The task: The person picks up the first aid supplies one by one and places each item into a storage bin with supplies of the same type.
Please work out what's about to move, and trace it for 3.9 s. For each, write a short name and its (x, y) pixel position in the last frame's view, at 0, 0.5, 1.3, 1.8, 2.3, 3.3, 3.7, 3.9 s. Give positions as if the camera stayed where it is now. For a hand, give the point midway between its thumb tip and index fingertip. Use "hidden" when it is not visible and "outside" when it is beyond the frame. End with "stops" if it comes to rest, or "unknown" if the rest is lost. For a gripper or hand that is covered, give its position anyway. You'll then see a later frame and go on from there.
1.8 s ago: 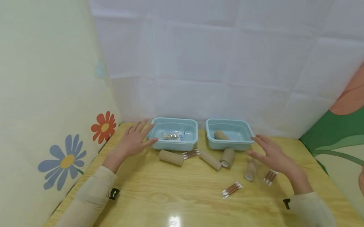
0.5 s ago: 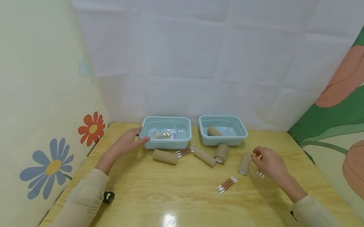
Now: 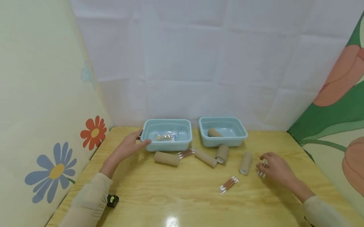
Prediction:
packet of brown cotton swabs: (263, 168) (264, 169) (264, 168) (267, 167) (265, 161) (230, 139) (213, 136) hidden
right hand: (245, 161) (249, 164) (249, 164) (251, 160) (248, 152) (212, 133) (196, 130) unknown

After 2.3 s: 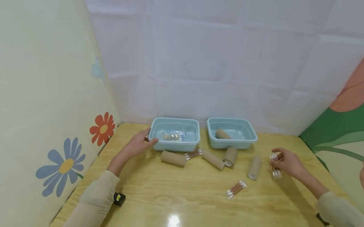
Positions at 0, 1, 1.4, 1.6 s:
packet of brown cotton swabs: (275, 166) (240, 142) (222, 138) hidden
right hand: (258, 156) (221, 135) (205, 131) unknown

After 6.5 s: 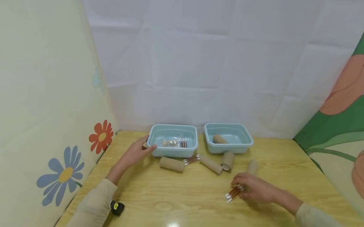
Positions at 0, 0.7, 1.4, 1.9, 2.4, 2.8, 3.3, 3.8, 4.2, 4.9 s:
packet of brown cotton swabs: (235, 192) (234, 193) (233, 190) (229, 181) (223, 172) (215, 169) (207, 159) (200, 149) (193, 144) (183, 141)
right hand: (222, 189) (223, 192) (224, 190) (219, 179) (213, 171) (206, 168) (198, 159) (189, 150) (182, 145) (171, 141)

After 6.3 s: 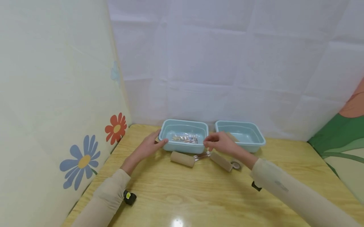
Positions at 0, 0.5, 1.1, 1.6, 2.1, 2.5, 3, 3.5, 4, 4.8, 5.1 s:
packet of brown cotton swabs: (202, 156) (202, 156) (202, 156) (201, 156) (201, 158) (201, 159) (201, 157) (200, 156) (201, 154) (204, 151) (204, 148)
right hand: (192, 143) (196, 152) (193, 157) (191, 157) (191, 158) (191, 158) (191, 158) (192, 157) (192, 155) (194, 151) (195, 149)

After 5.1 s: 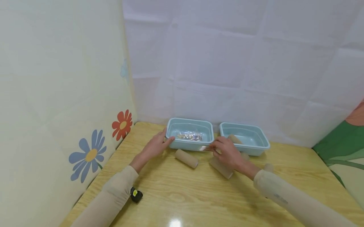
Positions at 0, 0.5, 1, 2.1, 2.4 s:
packet of brown cotton swabs: (208, 149) (210, 141) (206, 132) (190, 137) (190, 137)
right hand: (199, 149) (200, 139) (195, 130) (186, 131) (189, 131)

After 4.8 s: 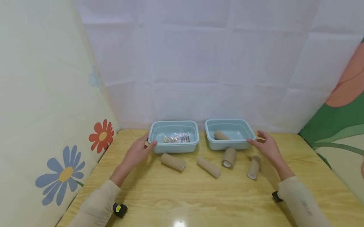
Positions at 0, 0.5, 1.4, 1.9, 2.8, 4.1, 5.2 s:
left hand: (143, 135) (136, 132) (149, 134) (157, 143) (162, 160) (160, 160) (164, 159)

